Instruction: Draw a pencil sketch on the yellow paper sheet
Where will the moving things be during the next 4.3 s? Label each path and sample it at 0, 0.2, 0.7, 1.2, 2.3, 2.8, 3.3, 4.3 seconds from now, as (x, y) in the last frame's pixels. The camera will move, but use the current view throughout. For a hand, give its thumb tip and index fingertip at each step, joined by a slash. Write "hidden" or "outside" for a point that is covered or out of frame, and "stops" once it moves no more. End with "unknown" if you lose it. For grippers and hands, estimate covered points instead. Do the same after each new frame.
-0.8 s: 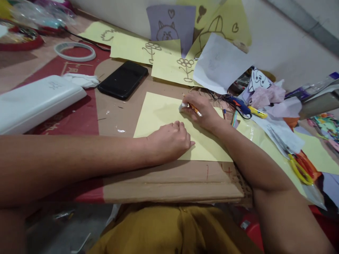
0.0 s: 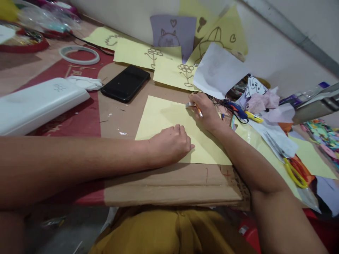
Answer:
orange pencil: (198, 109) (194, 109) (204, 100) (233, 114) (196, 106) (195, 107) (194, 108) (191, 109)
small white eraser: (189, 106) (185, 107) (198, 98) (223, 118) (226, 117) stops
right hand: (193, 109)/(192, 109) (189, 111)/(190, 112) (198, 102)/(198, 100) (225, 117)/(227, 117) (184, 103)/(189, 109) (183, 104)/(190, 111) (182, 104)/(189, 111) (181, 105)/(184, 111)

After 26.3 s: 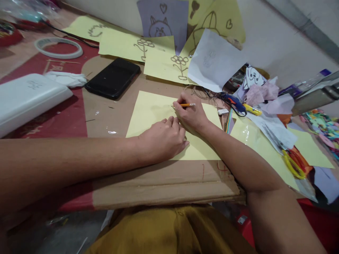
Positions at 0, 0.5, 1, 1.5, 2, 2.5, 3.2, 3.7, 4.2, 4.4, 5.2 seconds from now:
orange pencil: (184, 105) (188, 102) (193, 95) (187, 103) (185, 105) (184, 105) (193, 101) (225, 110) (234, 104) (200, 108) (180, 103)
small white eraser: (222, 111) (222, 111) (222, 111) (222, 111) (222, 111) (222, 111) (222, 111) (221, 110) (223, 101) (188, 106) (170, 107)
right hand: (175, 102)/(181, 108) (176, 98)/(182, 104) (179, 87)/(177, 91) (176, 97)/(179, 102) (175, 102)/(178, 108) (175, 103)/(179, 110) (179, 96)/(182, 103) (225, 112)/(216, 106) (220, 104)/(218, 101) (188, 108)/(186, 106) (170, 106)/(171, 108)

